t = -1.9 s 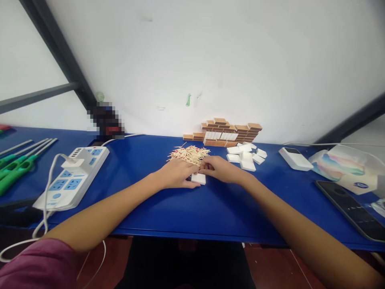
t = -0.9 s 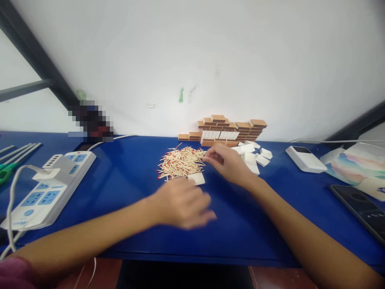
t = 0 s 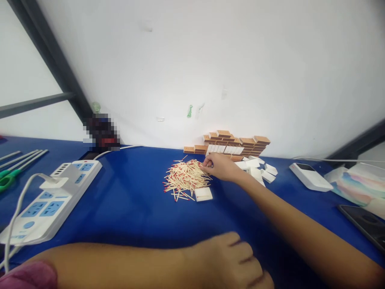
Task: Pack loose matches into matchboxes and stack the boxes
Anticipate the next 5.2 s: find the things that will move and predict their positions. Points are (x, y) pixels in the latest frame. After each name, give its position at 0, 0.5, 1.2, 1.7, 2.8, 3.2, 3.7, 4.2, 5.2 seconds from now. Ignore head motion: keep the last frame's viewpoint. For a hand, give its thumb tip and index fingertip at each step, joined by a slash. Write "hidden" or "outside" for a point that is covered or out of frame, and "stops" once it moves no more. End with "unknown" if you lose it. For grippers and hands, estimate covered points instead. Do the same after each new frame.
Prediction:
white matchbox tray: (203, 193) (203, 193) (202, 194) (203, 193) (202, 193) (203, 195) (208, 203) (207, 201) (197, 178)
left hand: (264, 283)/(257, 269) (204, 206)/(199, 185) (202, 201)/(201, 193) (205, 203)/(205, 186) (203, 202)/(202, 190) (204, 203)/(204, 190) (209, 213)/(208, 199) (209, 212)/(208, 198) (200, 184)/(195, 174)
right hand: (202, 168)/(206, 169) (206, 168)/(208, 170) (211, 166)/(212, 169) (215, 174)/(214, 177) (205, 193)/(211, 198) (208, 180)/(213, 185) (215, 170)/(212, 169) (213, 170)/(213, 170) (217, 170)/(219, 174)

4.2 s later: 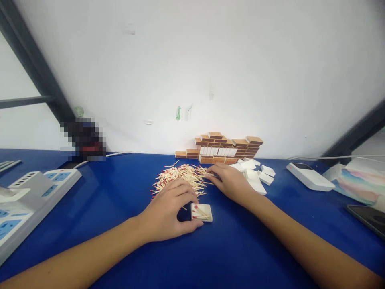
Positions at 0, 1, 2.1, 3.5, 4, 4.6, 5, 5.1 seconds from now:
white matchbox tray: (202, 212) (189, 184) (195, 197) (194, 196) (197, 194) (203, 215) (202, 213) (199, 211)
left hand: (203, 225)/(202, 208) (191, 191)/(186, 180) (197, 207)/(193, 194) (198, 204)/(195, 188) (198, 204)/(194, 187) (204, 229)/(201, 209) (201, 225)/(201, 206) (201, 221)/(200, 203)
right hand: (207, 176)/(207, 176) (212, 175)/(213, 180) (198, 194)/(199, 197) (200, 194)/(201, 198) (202, 184)/(205, 190) (208, 174)/(210, 175) stops

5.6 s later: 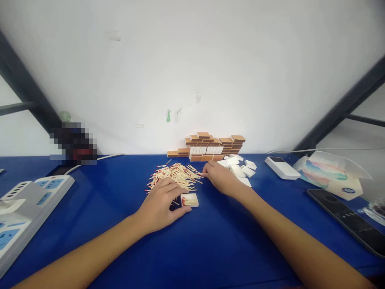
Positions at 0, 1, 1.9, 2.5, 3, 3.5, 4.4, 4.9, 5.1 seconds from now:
white matchbox tray: (189, 200) (187, 190) (190, 195) (190, 190) (193, 203) (193, 205) (194, 204) (193, 204) (190, 193)
left hand: (191, 208)/(190, 194) (187, 197)/(184, 170) (189, 202)/(188, 176) (189, 201)/(187, 174) (194, 212)/(195, 186) (193, 212)/(195, 186) (195, 214)/(197, 188) (194, 211)/(195, 185) (190, 201)/(188, 178)
right hand: (203, 172)/(205, 175) (191, 185)/(191, 188) (187, 192)/(188, 193) (204, 166)/(206, 169) (203, 177)/(205, 179) (210, 178)/(213, 181) (199, 178)/(202, 178) (204, 176)/(208, 179) (207, 172)/(210, 175)

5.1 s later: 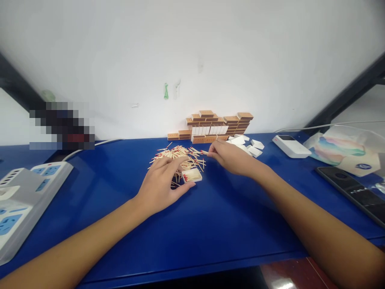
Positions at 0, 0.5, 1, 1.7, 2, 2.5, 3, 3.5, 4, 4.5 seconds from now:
white matchbox tray: (192, 175) (186, 168) (185, 168) (186, 165) (190, 167) (190, 172) (192, 173) (199, 191) stops
small bunch of red-tipped matches: (205, 153) (196, 158) (197, 163) (201, 156) (192, 165) (189, 171) hidden hidden hidden hidden
left hand: (192, 183)/(189, 159) (187, 175)/(181, 152) (185, 173)/(182, 153) (186, 172)/(186, 165) (189, 177)/(183, 150) (190, 178)/(185, 151) (192, 181)/(189, 159) (199, 200)/(197, 186) stops
right hand: (209, 153)/(212, 157) (201, 159)/(204, 162) (204, 162)/(206, 166) (204, 157)/(206, 161) (198, 165)/(199, 168) (194, 169)/(195, 171) (206, 152)/(206, 155) (205, 158)/(212, 161) (208, 161)/(213, 166) (206, 165)/(208, 164)

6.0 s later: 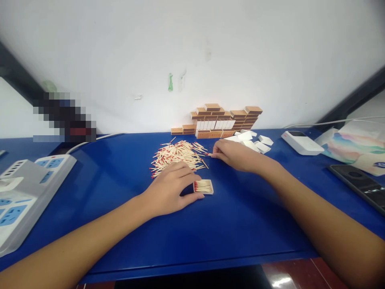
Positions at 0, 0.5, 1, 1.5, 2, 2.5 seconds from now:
white matchbox tray: (203, 187) (204, 186) (203, 182) (199, 170) (200, 170) (196, 166)
small bunch of red-tipped matches: (208, 155) (200, 155) (204, 153) (201, 151) (201, 154) (203, 150)
left hand: (205, 196)/(202, 182) (205, 195)/(203, 182) (203, 190)/(204, 165) (197, 177)/(194, 151) (199, 178)/(196, 152) (194, 174)/(191, 149)
right hand: (211, 154)/(216, 157) (202, 154)/(204, 154) (208, 151)/(213, 155) (204, 151)/(208, 154) (204, 154)/(207, 155) (207, 151)/(211, 153)

